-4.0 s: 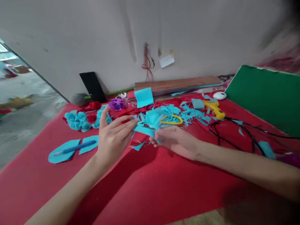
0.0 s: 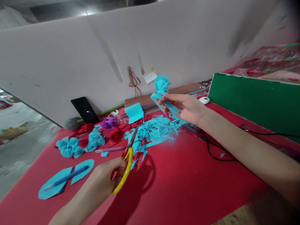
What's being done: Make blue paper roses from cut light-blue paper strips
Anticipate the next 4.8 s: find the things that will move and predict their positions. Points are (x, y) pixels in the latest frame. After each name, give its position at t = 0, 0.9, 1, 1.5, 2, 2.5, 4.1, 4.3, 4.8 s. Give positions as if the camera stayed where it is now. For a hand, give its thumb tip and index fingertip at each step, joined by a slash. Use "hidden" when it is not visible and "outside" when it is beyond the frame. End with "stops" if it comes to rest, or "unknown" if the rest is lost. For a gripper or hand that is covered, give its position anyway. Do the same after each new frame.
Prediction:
light-blue paper rose with trailing strip: (162, 86) (161, 86) (161, 85) (152, 97) (152, 97) (153, 96) (151, 101) (136, 118) (127, 130)
scissors with yellow and red handles: (128, 154) (132, 144) (136, 148) (156, 168) stops
light-blue paper petal cutout: hidden hidden hidden (129, 141) (132, 145) (132, 147) (133, 146) (131, 146) (127, 148)
left hand: (121, 170)/(122, 174) (123, 162)/(124, 150) (124, 165)/(127, 152) (131, 161)/(136, 155) (134, 136)/(136, 130) (134, 140)/(133, 136) (134, 151)/(137, 147) (132, 153)/(134, 148) (121, 153)/(122, 148)
right hand: (164, 94)/(165, 99) (164, 94)/(163, 100) (164, 93)/(164, 98) (154, 105)/(155, 110) (155, 106)/(155, 111) (156, 104)/(156, 110) (151, 112)/(149, 119) (133, 127)/(132, 133) (125, 138)/(124, 136)

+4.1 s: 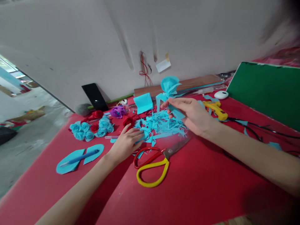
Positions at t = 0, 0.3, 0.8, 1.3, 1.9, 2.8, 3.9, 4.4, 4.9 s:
light-blue paper rose with trailing strip: (170, 87) (150, 106) (137, 119) (134, 119) (131, 118) (135, 113) (167, 93) (216, 34) (184, 71)
scissors with yellow and red handles: (161, 157) (161, 157) (161, 157) (161, 157) (161, 157) (161, 157) (163, 156) (153, 150) (143, 145)
pink pen: (112, 137) (112, 137) (116, 138) (118, 139) (120, 139) (120, 141) (117, 140) stops
light-blue paper petal cutout: (142, 136) (140, 136) (136, 138) (132, 138) (127, 139) stops
left hand: (143, 141)/(145, 137) (141, 142)/(143, 137) (130, 141)/(131, 136) (120, 137)/(121, 132) (119, 138)/(121, 134) (122, 140)/(123, 135) (143, 169)/(152, 162) (151, 166)/(155, 165) (145, 158)/(152, 163)
right hand: (168, 100)/(166, 107) (146, 116)/(145, 122) (135, 127)/(133, 125) unknown

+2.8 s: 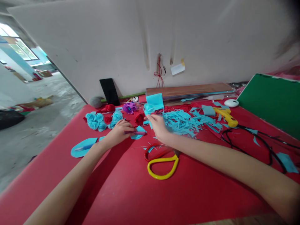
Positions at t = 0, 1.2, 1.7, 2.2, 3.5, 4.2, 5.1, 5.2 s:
light-blue paper rose with trailing strip: (150, 109) (194, 91) (251, 45) (213, 74) (193, 94) (188, 100) (184, 103) (185, 103)
scissors with yellow and red handles: (167, 159) (169, 155) (161, 147) (154, 140) (154, 148) (153, 145) stops
pink pen: (135, 133) (140, 128) stops
left hand: (135, 133)/(135, 129) (155, 161)/(163, 156) (167, 157)/(168, 158) (168, 146)/(172, 152) (161, 165)/(172, 159) (169, 148)/(170, 167) (168, 146)/(166, 161) (168, 146)/(165, 163)
right hand: (146, 115)/(145, 114) (195, 103)/(194, 111) (242, 68)/(240, 76) (214, 88)/(210, 97) (199, 108)/(196, 119) (194, 114)/(192, 125) (192, 116)/(190, 128) (191, 116)/(190, 127)

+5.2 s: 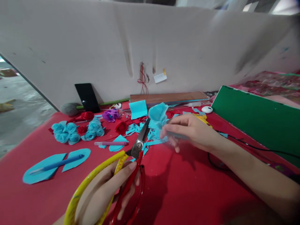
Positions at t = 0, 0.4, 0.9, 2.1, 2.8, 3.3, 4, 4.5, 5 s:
light-blue paper rose with trailing strip: (158, 114) (161, 112) (167, 102) (161, 113) (164, 113) (160, 120) (157, 119) (159, 122) (157, 124)
scissors with yellow and red handles: (131, 159) (132, 159) (132, 154) (124, 172) (126, 169) stops
left hand: (140, 162)/(137, 183) (139, 160)/(137, 184) (133, 160)/(127, 166) (153, 149)/(149, 147) (148, 130)/(153, 131) (152, 133)/(148, 131) (157, 135)/(153, 143) (159, 138)/(157, 152) (159, 144)/(158, 146)
right hand: (164, 128)/(164, 139) (167, 125)/(167, 135) (171, 113)/(171, 122) (162, 122)/(163, 131) (167, 128)/(168, 143) (161, 139)/(159, 155) (158, 136)/(165, 156) (160, 143)/(161, 156) (160, 147)/(166, 159)

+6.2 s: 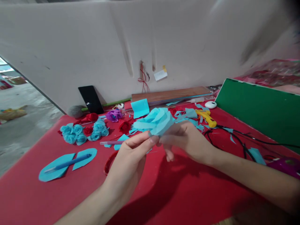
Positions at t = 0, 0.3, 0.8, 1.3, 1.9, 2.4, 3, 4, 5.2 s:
light-blue paper rose with trailing strip: (157, 122) (158, 123) (161, 115) (161, 126) (158, 127) (146, 123) (150, 122) (164, 142) (169, 146)
left hand: (159, 136)/(159, 146) (158, 136)/(158, 150) (149, 133)/(157, 141) (158, 142)/(158, 153) (157, 145)/(156, 158) (153, 137)/(151, 144) (150, 132)/(149, 144) (151, 152)/(156, 153) (157, 149)/(157, 154)
right hand: (157, 140)/(162, 151) (156, 143)/(166, 157) (161, 134)/(157, 145) (160, 146)/(161, 158) (159, 146)/(160, 159) (155, 150)/(157, 153) (167, 117)/(160, 116) (163, 147)/(159, 144) (162, 148)/(160, 147)

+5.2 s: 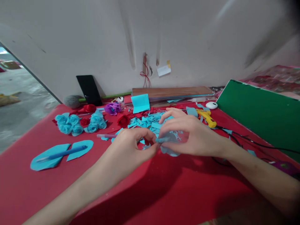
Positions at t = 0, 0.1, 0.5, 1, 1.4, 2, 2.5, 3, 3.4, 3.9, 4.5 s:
light-blue paper rose with trailing strip: (171, 142) (171, 142) (172, 149) (177, 153) (178, 161) (179, 166) (177, 167) (176, 161) (180, 166) (180, 162) (179, 156)
left hand: (158, 144)/(158, 149) (158, 144)/(157, 149) (157, 146)/(158, 153) (154, 133)/(158, 131) (161, 153)/(167, 155) (162, 157)/(164, 158) (163, 158)/(163, 159) (162, 150)/(162, 152) (161, 160)/(162, 160) (162, 152)/(163, 153) (166, 146)/(168, 140)
right hand: (163, 143)/(161, 142) (163, 144)/(161, 142) (164, 146)/(161, 145) (165, 144)/(163, 144) (165, 152)/(161, 150) (166, 158)/(163, 156) (165, 159)/(161, 157) (166, 150)/(163, 150) (168, 156)/(164, 157) (166, 153)/(166, 152) (166, 147)/(167, 149)

